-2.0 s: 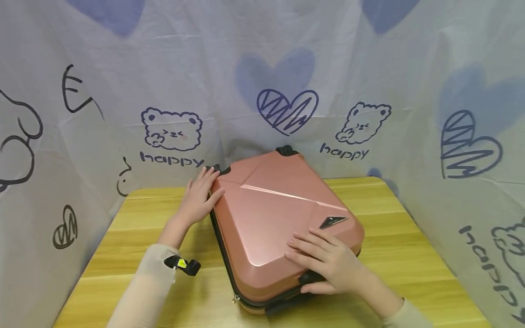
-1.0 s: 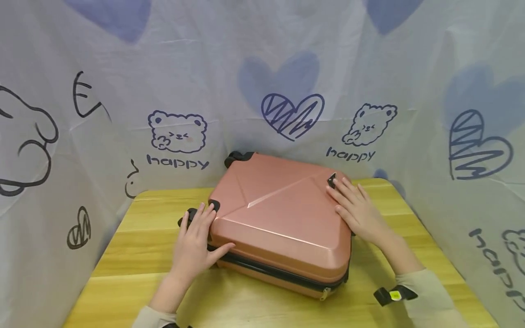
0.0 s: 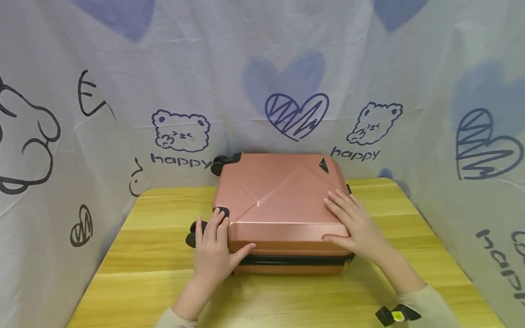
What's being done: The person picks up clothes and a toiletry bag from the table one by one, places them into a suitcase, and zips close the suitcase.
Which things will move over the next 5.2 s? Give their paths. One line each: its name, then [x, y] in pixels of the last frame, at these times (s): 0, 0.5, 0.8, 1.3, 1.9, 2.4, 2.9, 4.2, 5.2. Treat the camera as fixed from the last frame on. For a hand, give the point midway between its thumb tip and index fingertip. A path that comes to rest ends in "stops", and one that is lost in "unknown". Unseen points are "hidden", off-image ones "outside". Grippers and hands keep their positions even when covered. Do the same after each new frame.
left hand: [242, 227] [257, 220] stops
right hand: [320, 217] [326, 205] [337, 204] [364, 227] [341, 253] [341, 252] [346, 248] [351, 248] unknown

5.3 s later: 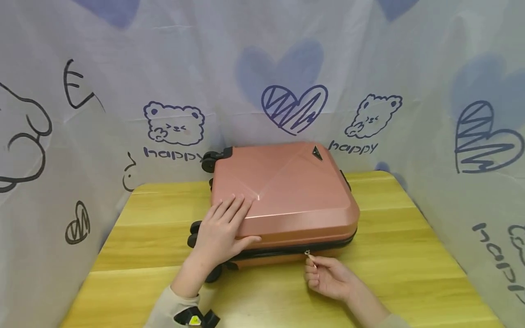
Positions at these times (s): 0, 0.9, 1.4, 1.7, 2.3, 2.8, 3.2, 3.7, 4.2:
left hand: [255, 217] [255, 216] [255, 217] [256, 217] [256, 219] [250, 245] [258, 260] [276, 266] [281, 258]

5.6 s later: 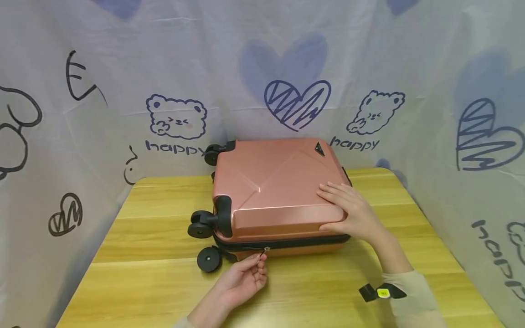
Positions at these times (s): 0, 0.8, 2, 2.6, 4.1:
left hand: [260, 250] [246, 251] [214, 250] stops
right hand: [313, 208] [315, 209] [314, 210] [287, 208] [221, 223]

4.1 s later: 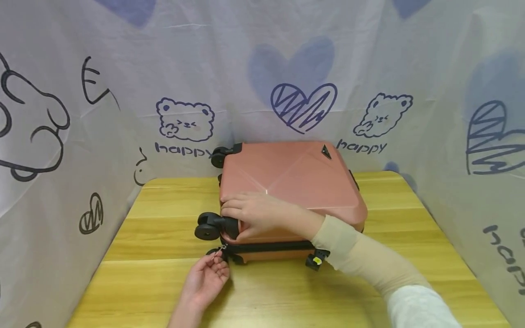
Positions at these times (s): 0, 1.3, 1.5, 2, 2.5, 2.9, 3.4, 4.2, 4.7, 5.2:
left hand: [218, 249] [210, 229] [211, 227] [212, 222] [202, 211] [200, 180] [215, 162] [221, 163] [224, 173] [228, 189]
right hand: [228, 224] [228, 229] [228, 229] [228, 230] [232, 213] [243, 206] [237, 212] [238, 219] [253, 233] [279, 241]

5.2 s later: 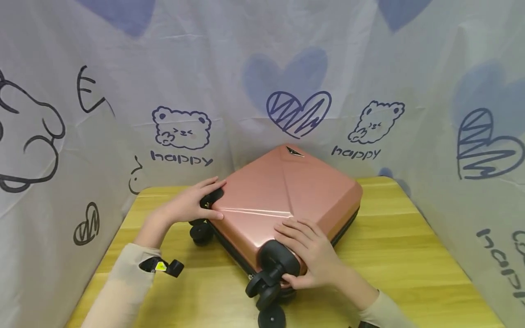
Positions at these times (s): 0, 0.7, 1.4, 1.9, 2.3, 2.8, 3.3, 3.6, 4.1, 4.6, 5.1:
pink hard-shell suitcase: [283, 215] [282, 215] [287, 209] [290, 207] stops
left hand: [225, 196] [228, 215] [248, 217] [259, 212] stops
right hand: [275, 248] [325, 234] [345, 216] [353, 210] [363, 226] [355, 255] [330, 262] [324, 257] [323, 262] [326, 260] [316, 262]

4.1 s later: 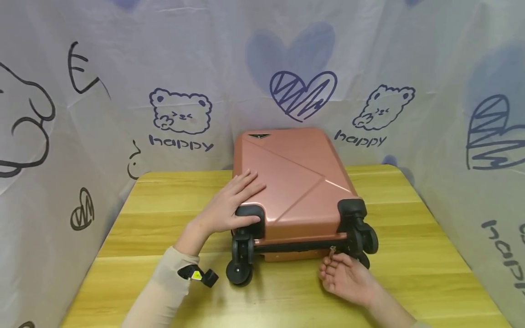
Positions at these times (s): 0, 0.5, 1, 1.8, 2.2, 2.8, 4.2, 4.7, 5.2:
right hand: [325, 252] [328, 250] [318, 252] [308, 251] [299, 253] [298, 254] [272, 256] [277, 257] [301, 230]

